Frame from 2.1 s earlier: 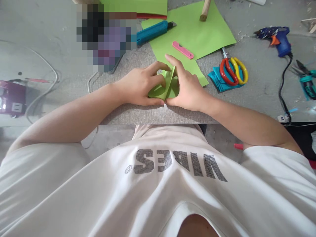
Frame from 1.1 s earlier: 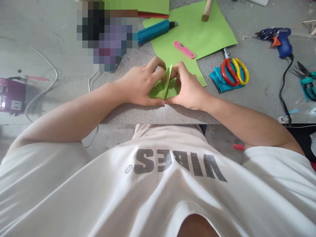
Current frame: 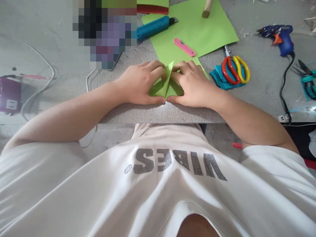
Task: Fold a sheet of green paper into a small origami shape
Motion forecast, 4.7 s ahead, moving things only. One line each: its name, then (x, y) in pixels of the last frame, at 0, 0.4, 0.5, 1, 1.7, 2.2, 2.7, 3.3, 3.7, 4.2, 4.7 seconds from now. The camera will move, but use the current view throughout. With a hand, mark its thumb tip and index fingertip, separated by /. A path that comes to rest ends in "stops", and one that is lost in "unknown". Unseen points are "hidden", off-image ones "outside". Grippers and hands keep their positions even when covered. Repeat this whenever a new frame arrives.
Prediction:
left hand: (165, 102)/(166, 80) (165, 104)/(168, 81) (165, 103)/(169, 80) (165, 104)/(169, 81) (165, 95)/(164, 84) (162, 91)/(165, 79) (163, 96)/(166, 77) (161, 97)/(166, 78) (162, 97)/(167, 75) (163, 95)/(166, 75) (156, 99)/(161, 90)
right hand: (163, 103)/(164, 82) (163, 102)/(168, 80) (163, 94)/(169, 81) (163, 80)/(170, 66) (166, 84)/(171, 81) (167, 85)/(172, 81) (163, 93)/(172, 80) (164, 93)/(173, 81) (170, 84)/(175, 79) (170, 81)/(174, 82) (171, 86)/(173, 87)

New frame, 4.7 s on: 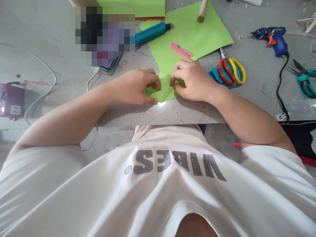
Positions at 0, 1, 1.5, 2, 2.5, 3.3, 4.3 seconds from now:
small folded green origami paper: (165, 88) (169, 68) (174, 74) (176, 56) (170, 89) (178, 84) (171, 94)
left hand: (155, 101)/(159, 92) (158, 70)/(152, 48) (167, 75)/(161, 77) (158, 60)/(151, 65) (155, 87)/(152, 87) (155, 103)/(154, 99) (155, 124)/(156, 117)
right hand: (169, 88)/(171, 89) (167, 77)/(173, 79) (164, 79)/(170, 77) (170, 66)/(180, 30) (177, 83)/(174, 83) (188, 67)/(185, 59) (172, 119)/(170, 123)

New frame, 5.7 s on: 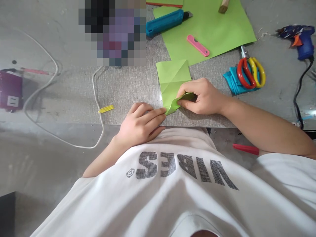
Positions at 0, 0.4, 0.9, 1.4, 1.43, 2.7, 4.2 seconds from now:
small folded green origami paper: (174, 87) (174, 87) (173, 86) (171, 86) (171, 86) (170, 85) (163, 81)
right hand: (177, 102)/(177, 102) (176, 103)/(168, 86) (182, 102)/(170, 92) (174, 107)/(174, 112) (173, 107)/(175, 112) (166, 117)/(174, 109) (167, 105)/(180, 110)

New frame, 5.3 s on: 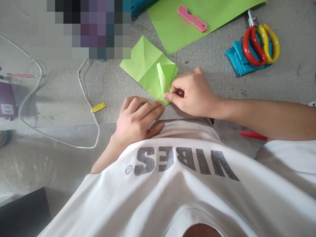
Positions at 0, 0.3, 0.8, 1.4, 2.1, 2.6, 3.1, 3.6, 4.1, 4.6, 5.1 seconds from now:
small folded green origami paper: (151, 69) (148, 71) (147, 71) (151, 73) (150, 76) (148, 73) (146, 74) stops
right hand: (161, 93)/(174, 99) (161, 92)/(174, 98) (162, 92)/(174, 98) (165, 101)/(173, 99) (165, 102)/(171, 101) (166, 104)/(176, 102) (163, 102)/(176, 102) (162, 100)/(174, 101) (159, 96)/(173, 98) (160, 91)/(172, 96) (168, 103)/(166, 93)

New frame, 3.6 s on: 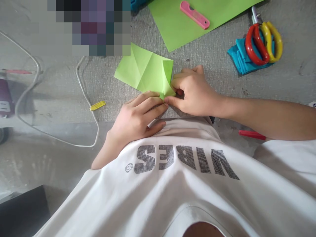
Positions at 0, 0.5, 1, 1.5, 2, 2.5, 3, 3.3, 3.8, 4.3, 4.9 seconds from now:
right hand: (162, 98)/(175, 99) (159, 95)/(173, 97) (161, 90)/(173, 94) (169, 101)/(167, 92) (173, 93)/(165, 89) (177, 86)/(168, 89) (177, 89)/(169, 90) (176, 77)/(173, 84) (167, 92)/(173, 83) (155, 82)/(172, 77) (150, 74)/(164, 58)

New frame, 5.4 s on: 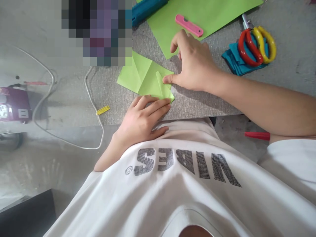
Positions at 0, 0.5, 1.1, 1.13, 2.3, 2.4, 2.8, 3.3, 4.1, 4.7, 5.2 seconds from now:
small folded green origami paper: (146, 78) (146, 76) (148, 93) (147, 96) (176, 100) (176, 101) (175, 97) (172, 95) (175, 93) stops
left hand: (168, 126)/(172, 106) (170, 123)/(173, 103) (166, 120)/(167, 119) (163, 121)/(165, 123) (156, 99)/(155, 102) (163, 106)/(155, 103) (173, 110)/(156, 97) (168, 122)/(170, 111) (168, 124)/(173, 114) stops
right hand: (160, 83)/(168, 56) (155, 79)/(165, 60) (159, 47)/(179, 51) (163, 33)/(183, 46) (179, 99)/(175, 93) (186, 113)/(180, 102) (189, 119)/(188, 110) (193, 118)/(192, 107) (202, 97)/(194, 85) (203, 86)/(193, 74) (193, 103)/(187, 109)

